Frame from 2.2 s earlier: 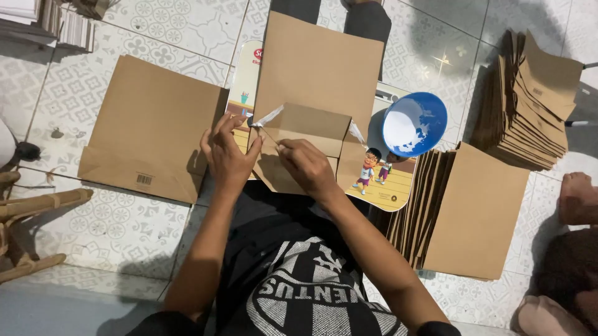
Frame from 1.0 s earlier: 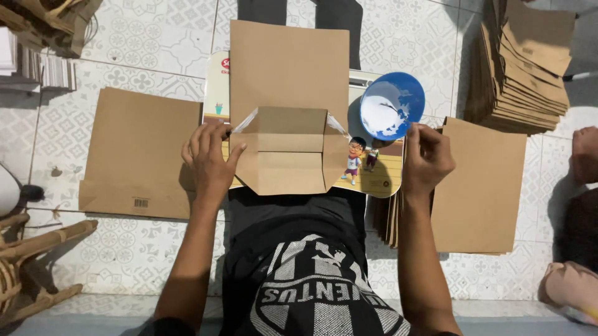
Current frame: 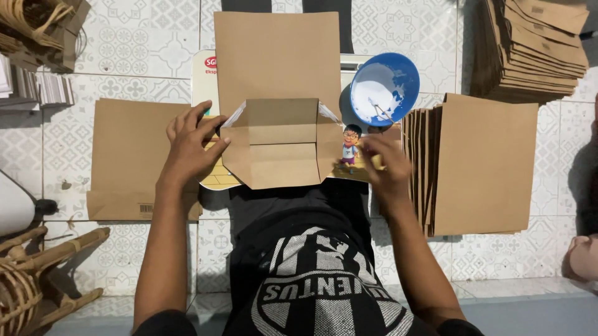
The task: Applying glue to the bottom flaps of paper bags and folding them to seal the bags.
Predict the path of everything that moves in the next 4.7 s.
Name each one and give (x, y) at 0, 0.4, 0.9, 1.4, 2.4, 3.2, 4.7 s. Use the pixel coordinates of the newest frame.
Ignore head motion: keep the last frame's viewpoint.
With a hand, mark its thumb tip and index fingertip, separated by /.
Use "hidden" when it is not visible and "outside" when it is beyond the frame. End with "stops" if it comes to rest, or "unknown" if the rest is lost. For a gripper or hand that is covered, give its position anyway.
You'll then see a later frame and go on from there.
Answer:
brown paper bag: (278, 99) (278, 100) (279, 98) (274, 95) (274, 96) (275, 94) (267, 94)
left hand: (231, 142)/(225, 119) (230, 144)/(226, 126) (232, 145)/(227, 135) (238, 152)/(242, 146) (239, 156)/(240, 149) (241, 153)/(242, 144) (239, 110)/(236, 98)
right hand: (361, 147)/(363, 141) (329, 148)/(340, 113) (331, 151)/(332, 128) (322, 144)/(316, 140) (229, 122)/(234, 88) (279, 120)/(284, 86) (272, 120)/(276, 87)

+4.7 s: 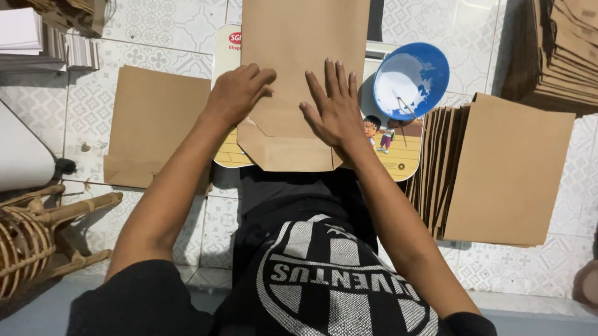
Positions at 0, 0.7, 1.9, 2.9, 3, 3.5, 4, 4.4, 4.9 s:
left hand: (271, 90)/(270, 77) (258, 138)/(256, 118) (258, 133)/(252, 131) (257, 133)/(248, 123) (257, 133)/(248, 122) (257, 133)/(259, 124) (256, 133)/(260, 110) (260, 132)/(260, 113) (262, 133)/(262, 118)
right hand: (304, 105)/(311, 71) (301, 103)/(310, 69) (303, 100)/(310, 65) (302, 99)/(311, 65) (302, 100)/(311, 64) (302, 100)/(311, 64) (296, 109)/(309, 66) (306, 111)/(319, 65) (318, 110)/(325, 71)

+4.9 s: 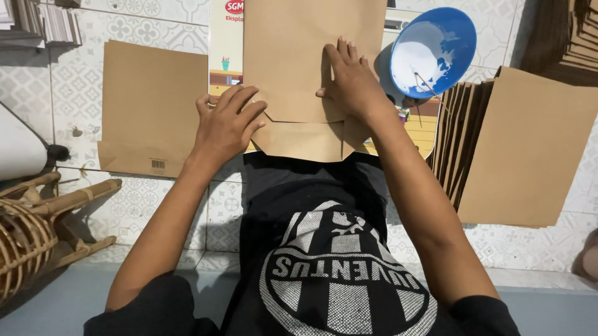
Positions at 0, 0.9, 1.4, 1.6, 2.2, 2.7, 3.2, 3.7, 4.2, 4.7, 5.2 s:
brown paper bag: (311, 65) (309, 69) (309, 69) (308, 70) (311, 68) (308, 70) (292, 66) (268, 53) (263, 55) stops
thin glue brush stick: (424, 83) (424, 83) (424, 83) (424, 83) (424, 83) (424, 83) (444, 98) (438, 107) (446, 101) (437, 98) (434, 98)
left hand: (262, 120)/(261, 104) (261, 122)/(259, 111) (260, 125)/(259, 114) (263, 126)/(260, 111) (263, 121)/(261, 122) (283, 131)/(265, 129) (280, 139)/(273, 119) (288, 127)/(273, 105) (282, 153)/(279, 119) (284, 122)/(277, 115) (278, 120)/(271, 125)
right hand: (321, 92)/(329, 48) (290, 92)/(323, 53) (314, 92)/(334, 56) (320, 101)/(326, 86) (398, 147)/(401, 146) (429, 128)/(451, 117) (454, 120)/(458, 112) (444, 117)/(444, 114) (454, 116)/(457, 109) (461, 117)/(463, 113) (459, 119)/(456, 118)

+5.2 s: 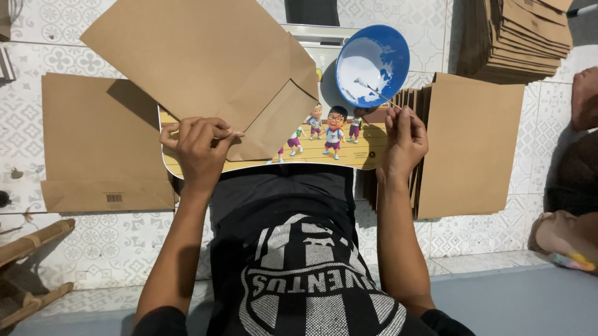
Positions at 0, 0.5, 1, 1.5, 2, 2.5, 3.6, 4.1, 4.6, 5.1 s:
thin glue brush stick: (379, 94) (383, 88) (380, 89) (301, 137) (307, 130) (318, 115) (286, 152) (288, 150) (296, 143) (308, 127)
left hand: (237, 128)/(229, 134) (234, 122)/(236, 123) (231, 125)/(236, 128) (234, 126)/(239, 130) (258, 148)/(247, 122) (257, 150)/(247, 117) (258, 153)/(246, 118) (260, 153)/(246, 132) stops
right hand: (408, 112)/(406, 111) (410, 114)/(407, 113) (407, 118)/(403, 112) (330, 140)/(331, 138) (325, 137)/(327, 138) (338, 129)/(337, 126) (299, 164)/(302, 163) (303, 162)/(306, 166) (312, 155)/(315, 159) (323, 138)/(324, 144)

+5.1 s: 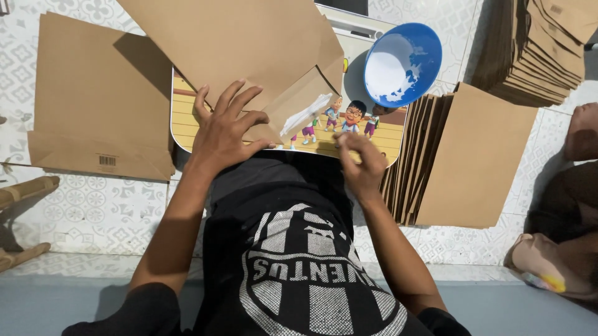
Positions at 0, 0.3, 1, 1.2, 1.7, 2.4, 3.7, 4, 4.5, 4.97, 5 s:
thin glue brush stick: (326, 125) (344, 111) (309, 143) (331, 128) (338, 122) (343, 119) (304, 146) (326, 128) (322, 134) (320, 136) (313, 140)
right hand: (339, 138)/(339, 144) (360, 124)/(360, 127) (320, 158)/(324, 159) (349, 141)/(347, 145) (358, 129)/(359, 135) (354, 127)/(356, 135) (319, 151)/(324, 156) (344, 134)/(343, 140) (341, 140)/(339, 147) (335, 143)/(336, 147) (330, 146)/(332, 149)

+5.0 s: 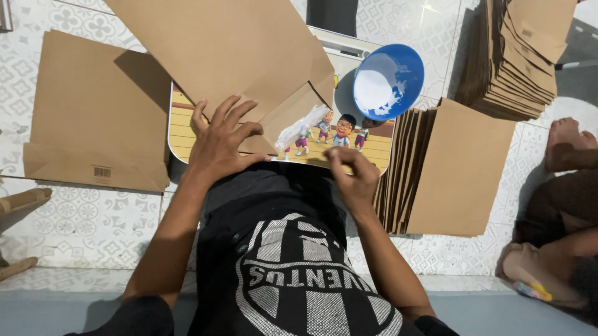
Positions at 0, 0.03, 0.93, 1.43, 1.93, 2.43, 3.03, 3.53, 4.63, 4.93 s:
brown paper bag: (232, 56) (231, 56) (232, 54) (231, 53) (230, 53) (217, 55) (202, 62) (197, 65) stops
thin glue brush stick: (314, 145) (307, 149) (326, 138) (333, 127) (335, 125) (312, 147) (298, 144) (291, 154) (286, 149) (300, 144)
left hand: (271, 156)/(257, 131) (271, 155)/(257, 131) (271, 157)/(261, 131) (271, 157)/(261, 132) (269, 160)/(264, 124) (248, 156)/(253, 127) (273, 151)/(260, 126) stops
right hand: (329, 151)/(330, 156) (324, 154)/(326, 158) (343, 145)/(343, 149) (348, 135)/(348, 139) (352, 136)/(355, 140) (343, 155)/(345, 165) (318, 148)/(323, 159) (297, 174)/(301, 177) (296, 164)/(293, 157) (312, 159)/(309, 152)

